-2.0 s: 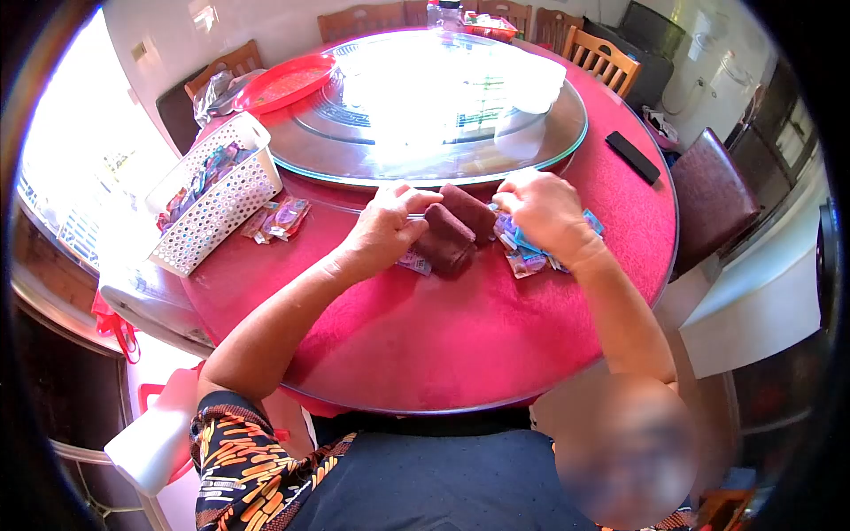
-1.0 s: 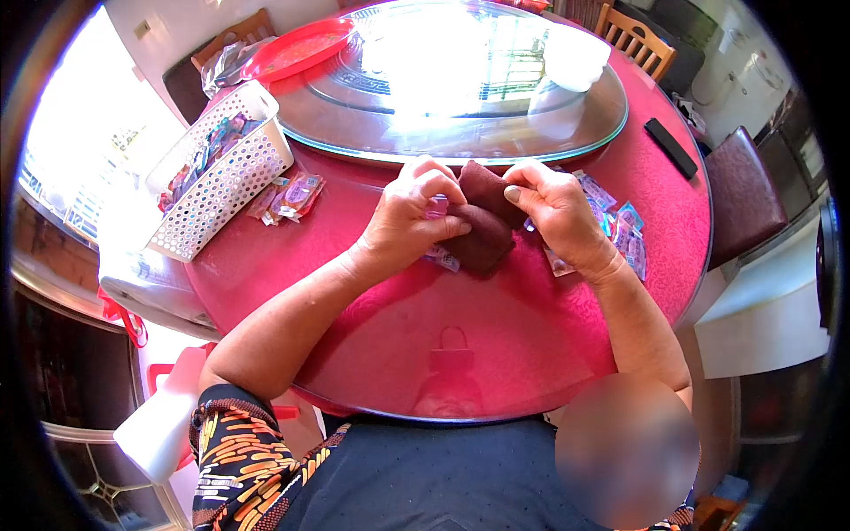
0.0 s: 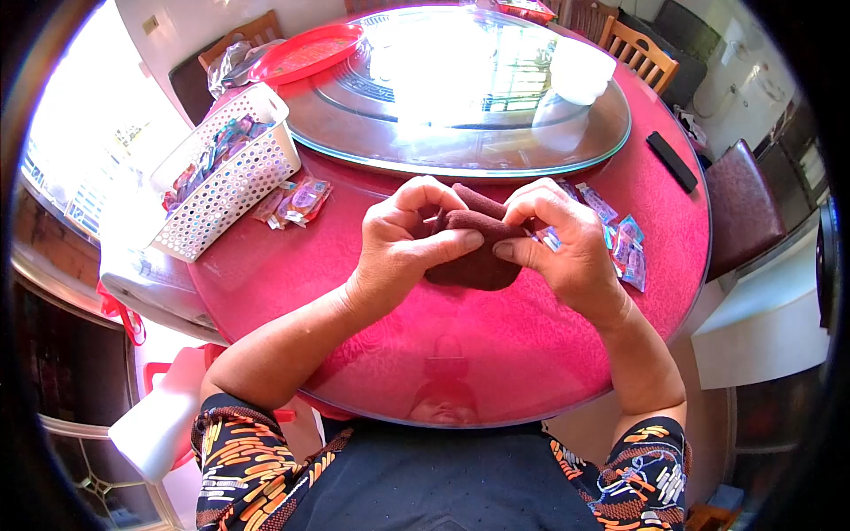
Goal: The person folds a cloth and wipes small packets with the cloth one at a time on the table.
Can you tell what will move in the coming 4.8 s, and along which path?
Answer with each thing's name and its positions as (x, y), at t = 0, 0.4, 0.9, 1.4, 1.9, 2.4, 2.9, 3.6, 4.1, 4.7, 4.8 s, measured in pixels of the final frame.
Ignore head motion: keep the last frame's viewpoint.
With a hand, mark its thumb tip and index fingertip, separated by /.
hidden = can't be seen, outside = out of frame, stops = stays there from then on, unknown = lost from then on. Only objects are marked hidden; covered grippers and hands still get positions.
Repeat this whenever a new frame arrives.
dark brown cloth: (475, 242) (483, 239) (487, 241) (495, 251) (495, 258) (491, 264) (482, 247) (486, 240) (488, 253) stops
left hand: (473, 237)/(462, 211) (480, 244)/(469, 211) (486, 256)/(473, 204) (476, 243)/(480, 218) (486, 254)/(480, 232) (476, 259)/(470, 246) (461, 232)/(458, 179) (477, 248)/(478, 211) (454, 218)/(468, 212) (483, 248)/(477, 215) (477, 240)/(479, 215)
right hand: (497, 246)/(512, 225) (500, 240)/(517, 220) (502, 254)/(521, 234) (500, 261)/(510, 238) (503, 236)/(507, 235) (500, 239)/(495, 230) (474, 274)/(484, 203) (492, 253)/(505, 227) (494, 246)/(510, 227) (491, 247)/(503, 228) (487, 251)/(500, 228)

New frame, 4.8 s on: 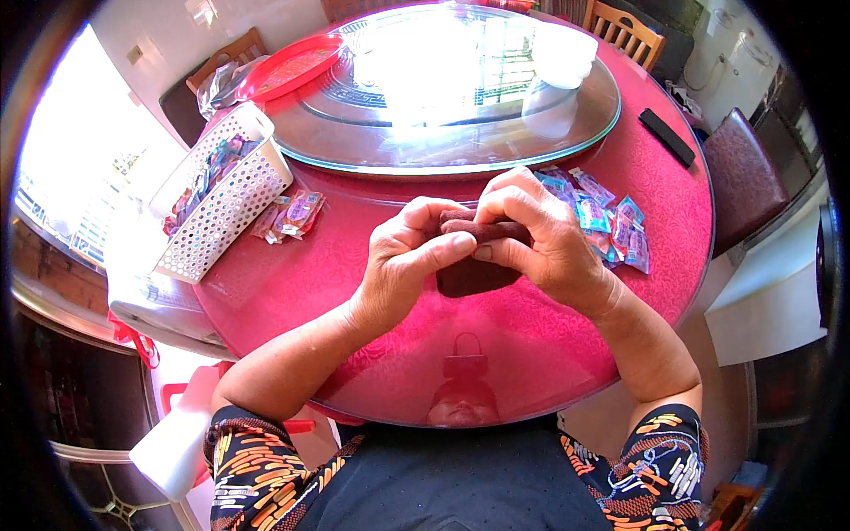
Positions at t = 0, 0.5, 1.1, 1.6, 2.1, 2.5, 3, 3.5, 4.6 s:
dark brown cloth: (481, 252) (476, 258) (473, 247) (459, 235) (458, 228) (463, 222) (452, 226) (437, 227) (474, 298)
left hand: (464, 237)/(466, 211) (459, 233)/(468, 214) (449, 243)/(455, 202) (433, 219)/(442, 194) (434, 217)/(439, 201) (451, 239)/(446, 202) (454, 243)/(445, 202) (443, 235)/(441, 192) (421, 247)/(429, 234)
right hand: (477, 247)/(487, 222) (480, 256)/(475, 219) (490, 238)/(482, 209) (472, 264)/(467, 225) (472, 241)/(488, 228) (472, 244)/(487, 220) (460, 257)/(476, 226) (424, 261)/(418, 157) (494, 309)/(453, 301)

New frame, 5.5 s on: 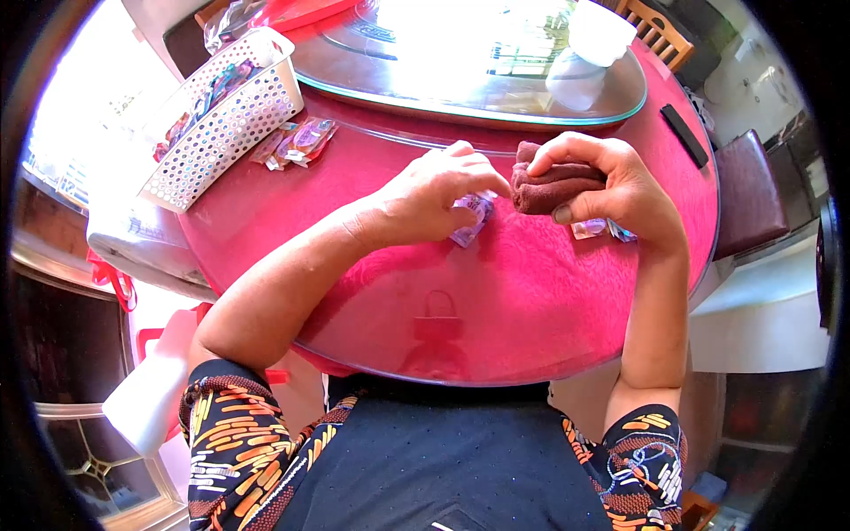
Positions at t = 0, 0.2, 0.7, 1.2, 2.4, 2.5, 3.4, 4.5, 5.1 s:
dark brown cloth: (551, 183) (556, 180) (512, 201) (487, 196) (515, 211) (537, 206) (540, 171) (475, 213) (499, 236)
small purple packet: (470, 219) (467, 213) (452, 223) (452, 229) (466, 221) (493, 219) (477, 234) (466, 244) (461, 227)
left hand: (479, 220)/(489, 197) (458, 216)/(447, 193) (437, 238)/(446, 213) (436, 241)/(445, 210) (428, 243)/(438, 211) (425, 234)/(437, 206) (445, 248)/(481, 228) (432, 222)/(429, 215) (428, 222)/(418, 213)
right hand: (559, 224)/(538, 177) (565, 220)/(542, 180) (522, 220)/(499, 198) (495, 212)/(475, 195) (528, 216)/(507, 213) (549, 213)/(524, 200) (538, 179)/(530, 166) (479, 224)/(465, 204) (512, 251)/(488, 233)

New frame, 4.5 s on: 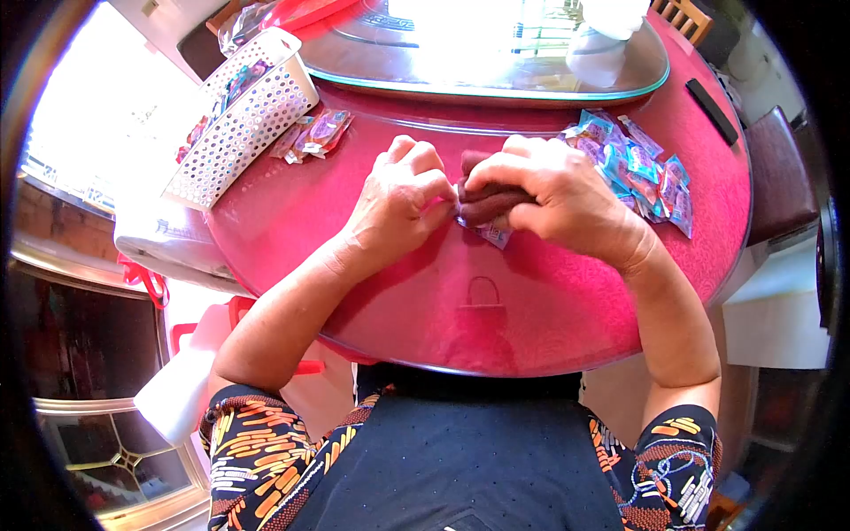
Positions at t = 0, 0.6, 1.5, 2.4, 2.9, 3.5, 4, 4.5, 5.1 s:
dark brown cloth: (491, 194) (518, 218) (559, 153) (487, 203) (516, 193) (517, 194) (543, 194) (638, 93) (677, 86)
small purple packet: (489, 228) (473, 211) (496, 202) (458, 214) (477, 213) (478, 213) (494, 211) (357, 126) (344, 130)
left hand: (451, 206)/(446, 199) (448, 207)/(435, 197) (465, 217)/(473, 197) (452, 214)/(449, 201) (454, 213)/(445, 201) (455, 213)/(447, 201) (478, 234)/(486, 218) (370, 151)/(359, 133) (517, 193)/(523, 180)
right hand: (497, 205)/(481, 185) (533, 233)/(506, 215) (570, 177)/(547, 144) (505, 217)/(474, 200) (533, 204)/(504, 188) (526, 212)/(507, 204) (554, 208)/(532, 181) (623, 122)/(636, 82) (654, 100)/(667, 61)

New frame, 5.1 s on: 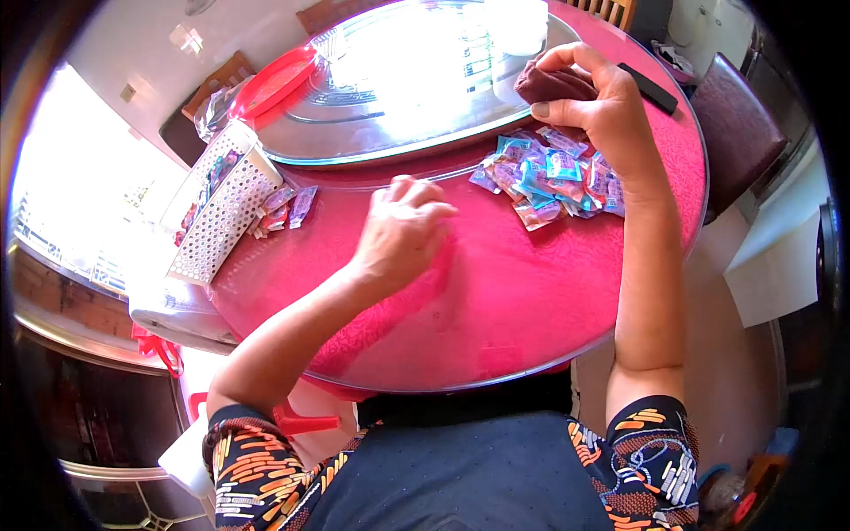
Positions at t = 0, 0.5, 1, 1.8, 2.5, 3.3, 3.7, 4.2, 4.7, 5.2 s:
dark brown cloth: (551, 84) (531, 108) (481, 178) (473, 191) (444, 226) (472, 202) (461, 211) (433, 234) (440, 247) (459, 248)
small purple packet: (502, 174) (502, 174) (469, 212) (433, 226) (415, 243) (427, 242) (448, 256) (453, 262) (445, 258) (436, 255)
left hand: (445, 228)/(448, 216) (468, 227)/(467, 194) (450, 263)/(449, 216) (415, 270)/(411, 251) (405, 263)/(408, 249) (425, 277)/(429, 258) (413, 307)/(423, 271) (420, 304)/(428, 267) stops
right hand: (532, 107)/(536, 64) (516, 129)/(515, 94) (492, 210)/(465, 181) (466, 203)/(454, 190) (452, 239)/(427, 224) (485, 220)/(452, 199) (469, 233)/(441, 212) (445, 239)/(428, 234) (455, 251)/(432, 248) (475, 255)/(459, 251)

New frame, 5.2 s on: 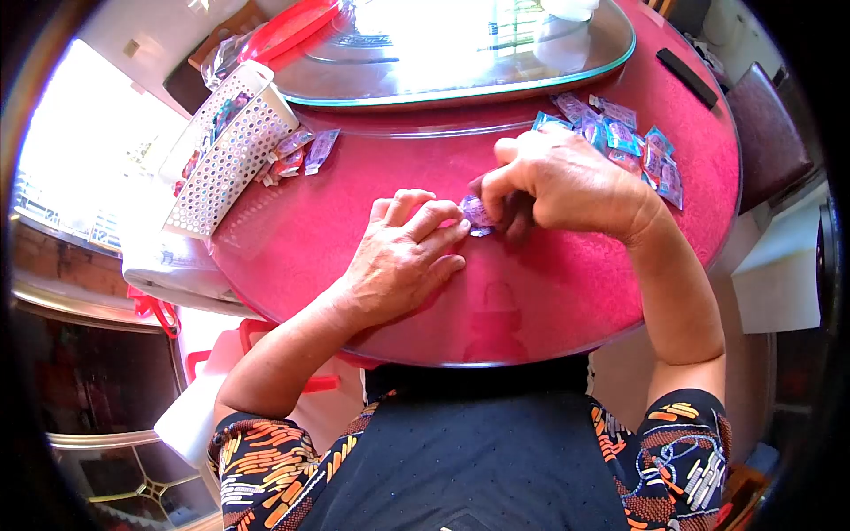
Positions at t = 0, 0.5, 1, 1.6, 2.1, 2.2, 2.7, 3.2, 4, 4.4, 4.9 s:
dark brown cloth: (507, 210) (535, 149) (543, 137) (475, 180) (498, 127) (501, 128) (476, 157) (496, 143) (474, 186) (480, 190) (511, 175)
small purple packet: (478, 215) (494, 204) (464, 199) (447, 206) (473, 175) (471, 184) (472, 198) (467, 203) (457, 209) (454, 205) (465, 194)
left hand: (452, 266)/(464, 230) (467, 238)/(473, 214) (440, 193)/(445, 202) (442, 219)/(442, 188) (455, 236)/(474, 202) (457, 240)/(478, 208) (457, 253)/(477, 224) (440, 214)/(469, 189) (436, 212)/(434, 192) (443, 216)/(437, 192) (449, 217)/(439, 194)
right hand: (524, 219)/(507, 213) (557, 176)/(518, 146) (558, 167)/(522, 137) (479, 193)/(460, 176) (489, 138)/(476, 117) (493, 144)/(479, 119) (477, 171)/(457, 159) (499, 154)/(477, 130) (478, 196)/(461, 182) (490, 198)/(468, 195) (523, 184)/(496, 168)

